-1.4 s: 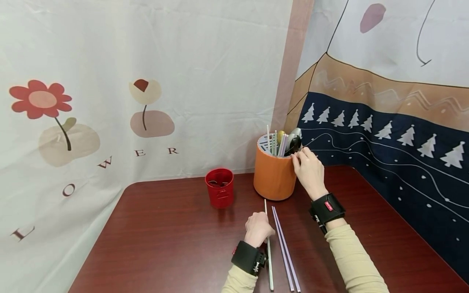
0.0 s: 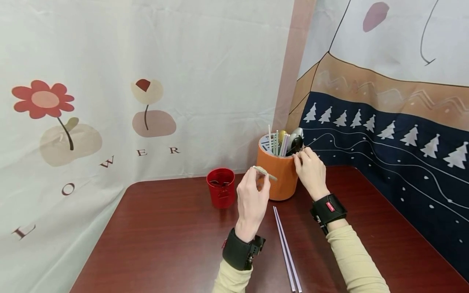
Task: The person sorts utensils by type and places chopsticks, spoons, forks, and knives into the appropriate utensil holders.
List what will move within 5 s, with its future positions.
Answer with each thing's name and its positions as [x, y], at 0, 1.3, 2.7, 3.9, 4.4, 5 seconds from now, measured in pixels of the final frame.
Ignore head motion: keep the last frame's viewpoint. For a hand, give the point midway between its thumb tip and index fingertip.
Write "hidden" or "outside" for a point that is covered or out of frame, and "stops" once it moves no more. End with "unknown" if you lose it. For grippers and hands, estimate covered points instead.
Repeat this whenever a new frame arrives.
pale green chopstick: [265, 173] [272, 144] hidden hidden hidden hidden
left hand: [269, 175] [277, 148] [278, 180] [277, 226] [277, 228] [277, 234]

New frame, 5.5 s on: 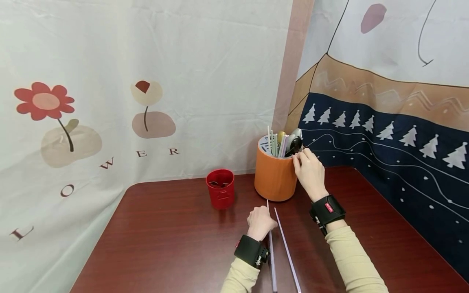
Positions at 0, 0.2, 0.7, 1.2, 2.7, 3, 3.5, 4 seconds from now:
lavender chopstick: [270, 245] [268, 232] [268, 195] [267, 174] [268, 142] stops
left hand: [274, 225] [271, 214] [270, 189] [270, 174] [272, 144] [274, 143] [274, 152] [277, 168]

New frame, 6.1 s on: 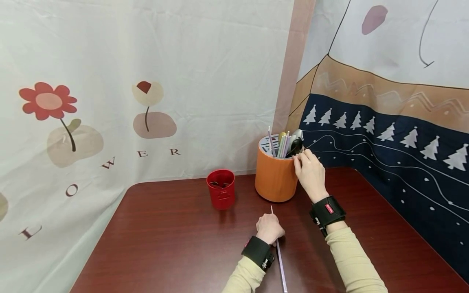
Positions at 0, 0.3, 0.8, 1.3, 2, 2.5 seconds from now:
lavender chopstick: hidden [276, 231] [278, 200] [272, 174] [265, 150] [271, 141]

